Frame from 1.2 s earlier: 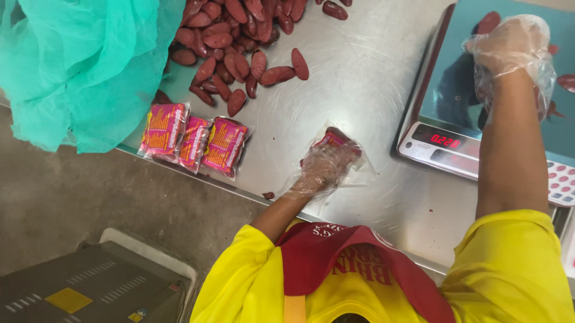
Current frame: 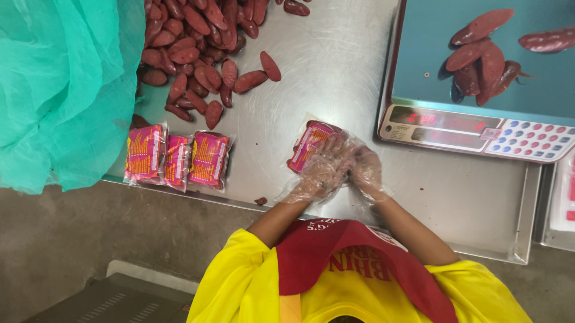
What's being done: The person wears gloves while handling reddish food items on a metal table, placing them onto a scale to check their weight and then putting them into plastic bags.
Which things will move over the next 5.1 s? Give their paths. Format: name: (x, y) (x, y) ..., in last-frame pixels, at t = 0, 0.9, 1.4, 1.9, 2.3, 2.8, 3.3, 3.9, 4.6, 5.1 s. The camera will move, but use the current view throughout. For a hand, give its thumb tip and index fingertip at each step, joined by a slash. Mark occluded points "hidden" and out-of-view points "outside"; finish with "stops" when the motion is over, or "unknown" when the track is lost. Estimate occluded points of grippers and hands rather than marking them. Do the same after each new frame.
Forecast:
pink printed plastic pouch: (316, 151) (319, 143) (322, 149) (323, 152) (322, 146) (320, 148) (319, 151) (327, 144) (321, 151) (319, 154)
long red sausage slice: (482, 27) (482, 27) (482, 27) (469, 36) (396, 156) (365, 165) hidden hidden hidden hidden
oval red sausage slice: (467, 55) (467, 55) (467, 55) (467, 55) (467, 55) (467, 55) (467, 55) (450, 35) hidden hidden
glossy red sausage slice: (548, 40) (548, 40) (548, 40) (548, 40) (548, 40) (548, 40) (548, 40) (548, 40) (548, 40) (536, 45)
left hand: (348, 163)/(353, 141) (349, 163)/(344, 138) (352, 164)/(350, 138) (351, 171)/(343, 133) (353, 161)/(349, 134) (350, 161)/(347, 135) (350, 162)/(341, 134) (355, 166)/(351, 131) (352, 163)/(353, 139) (343, 173)/(323, 138)
right hand: (353, 158)/(348, 151) (473, 117)/(476, 110) (339, 159)/(331, 158) (480, 55)/(466, 31) (409, 158)/(404, 142) (363, 176)/(355, 154) (376, 129)/(369, 132) (431, 41)/(431, 29) (350, 150)/(342, 153) (511, 67)/(510, 62)

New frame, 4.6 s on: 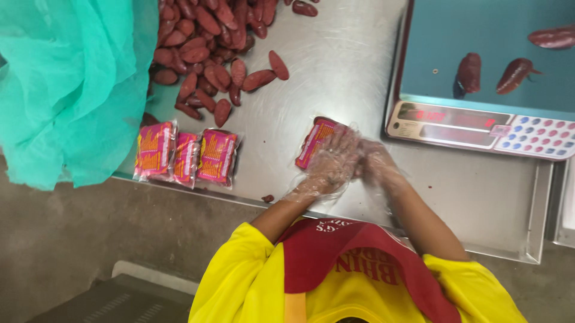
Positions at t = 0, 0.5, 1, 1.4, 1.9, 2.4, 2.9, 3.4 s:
dark red sausage piece: (468, 73) (468, 73) (468, 73) (468, 73) (467, 87) hidden hidden hidden
glossy red sausage slice: (553, 38) (550, 37) (477, 149) hidden hidden hidden hidden hidden
left hand: (356, 158)/(357, 135) (346, 168)/(327, 133) (357, 169)/(349, 138) (364, 175)/(356, 139) (364, 170)/(355, 134) (362, 166)/(357, 136) (356, 166)/(333, 130) (361, 151)/(345, 126)
right hand: (354, 146)/(346, 149) (521, 64)/(519, 59) (488, 164)/(493, 146) (361, 165)/(354, 159) (449, 100)/(468, 74) (360, 171)/(356, 157) unknown

